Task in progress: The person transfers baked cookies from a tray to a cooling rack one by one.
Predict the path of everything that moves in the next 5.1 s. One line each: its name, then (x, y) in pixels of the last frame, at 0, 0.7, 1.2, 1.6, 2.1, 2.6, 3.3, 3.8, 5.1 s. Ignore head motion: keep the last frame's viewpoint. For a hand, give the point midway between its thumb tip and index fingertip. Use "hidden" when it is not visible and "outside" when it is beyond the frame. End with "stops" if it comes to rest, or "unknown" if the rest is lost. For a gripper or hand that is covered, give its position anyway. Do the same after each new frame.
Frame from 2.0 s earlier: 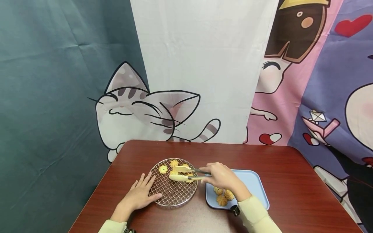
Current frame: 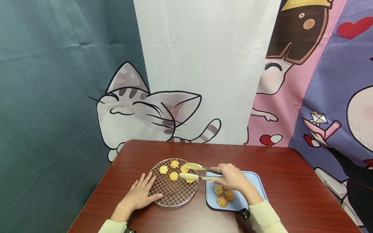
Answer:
tongs with cream tips: (202, 173) (214, 174) (225, 177) (233, 180) (245, 189) (253, 197) (257, 204) stops
right hand: (210, 176) (223, 179) (235, 182) (245, 187) (257, 196) (267, 205) (270, 213) (268, 212) (272, 214)

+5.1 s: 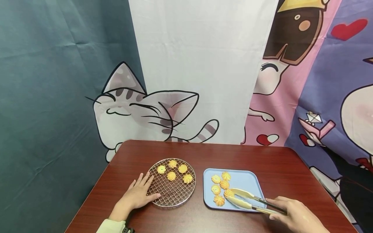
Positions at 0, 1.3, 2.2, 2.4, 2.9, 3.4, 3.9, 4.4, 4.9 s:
tongs with cream tips: (254, 203) (246, 195) (230, 188) (227, 188) (218, 186) (210, 185) (202, 185) stops
golden ridged cookie: (229, 194) (221, 187) (206, 181) (202, 181) (194, 182) (186, 182) (180, 184) stops
right hand: (268, 213) (260, 204) (243, 195) (238, 193) (230, 191) (221, 189) (212, 189) stops

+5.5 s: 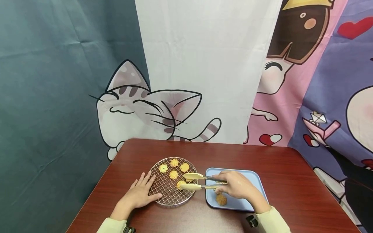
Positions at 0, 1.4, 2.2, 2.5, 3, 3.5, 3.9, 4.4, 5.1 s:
tongs with cream tips: (205, 183) (231, 184) (247, 185) (250, 184) (252, 184) (251, 187) (247, 190) stops
right hand: (213, 186) (241, 189) (260, 192) (264, 192) (264, 192) (263, 194) (259, 197) stops

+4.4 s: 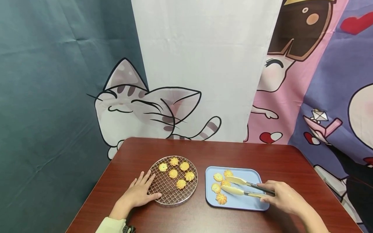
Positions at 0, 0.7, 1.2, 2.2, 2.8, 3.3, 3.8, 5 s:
tongs with cream tips: (247, 188) (246, 187) (243, 184) (221, 179) (205, 176) (193, 174) (183, 175) (181, 176)
golden swirl cookie: (226, 184) (225, 182) (222, 179) (200, 176) (185, 174) (173, 174) (164, 175) (163, 177)
right hand: (258, 195) (259, 194) (255, 191) (232, 183) (217, 180) (202, 176) (192, 177) (189, 178)

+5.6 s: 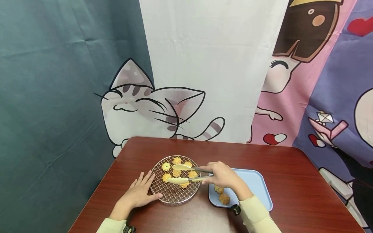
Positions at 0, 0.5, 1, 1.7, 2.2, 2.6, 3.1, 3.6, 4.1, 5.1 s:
tongs with cream tips: (191, 175) (211, 174) (228, 176) (246, 181) (251, 184) (252, 184) (251, 184) (251, 183) (251, 183) (241, 181)
yellow star-shaped cookie: (231, 175) (231, 175) (231, 175) (231, 175) (231, 175) (231, 175) (231, 175) (231, 175) (231, 175) (219, 173)
right hand: (200, 177) (220, 177) (240, 180) (259, 188) (263, 191) (264, 192) (262, 192) (262, 192) (262, 191) (253, 188)

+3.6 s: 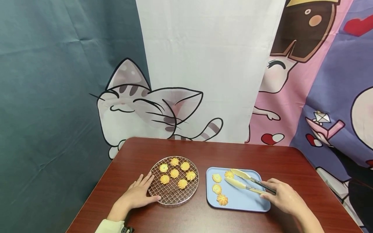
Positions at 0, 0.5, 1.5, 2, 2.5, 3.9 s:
tongs with cream tips: (249, 183) (249, 183) (239, 181) (224, 180) (210, 181) (191, 187)
yellow star-shaped cookie: (229, 175) (229, 176) (217, 174) (202, 175) (188, 178) (169, 188)
right hand: (260, 192) (261, 192) (251, 188) (236, 186) (221, 185) (200, 189)

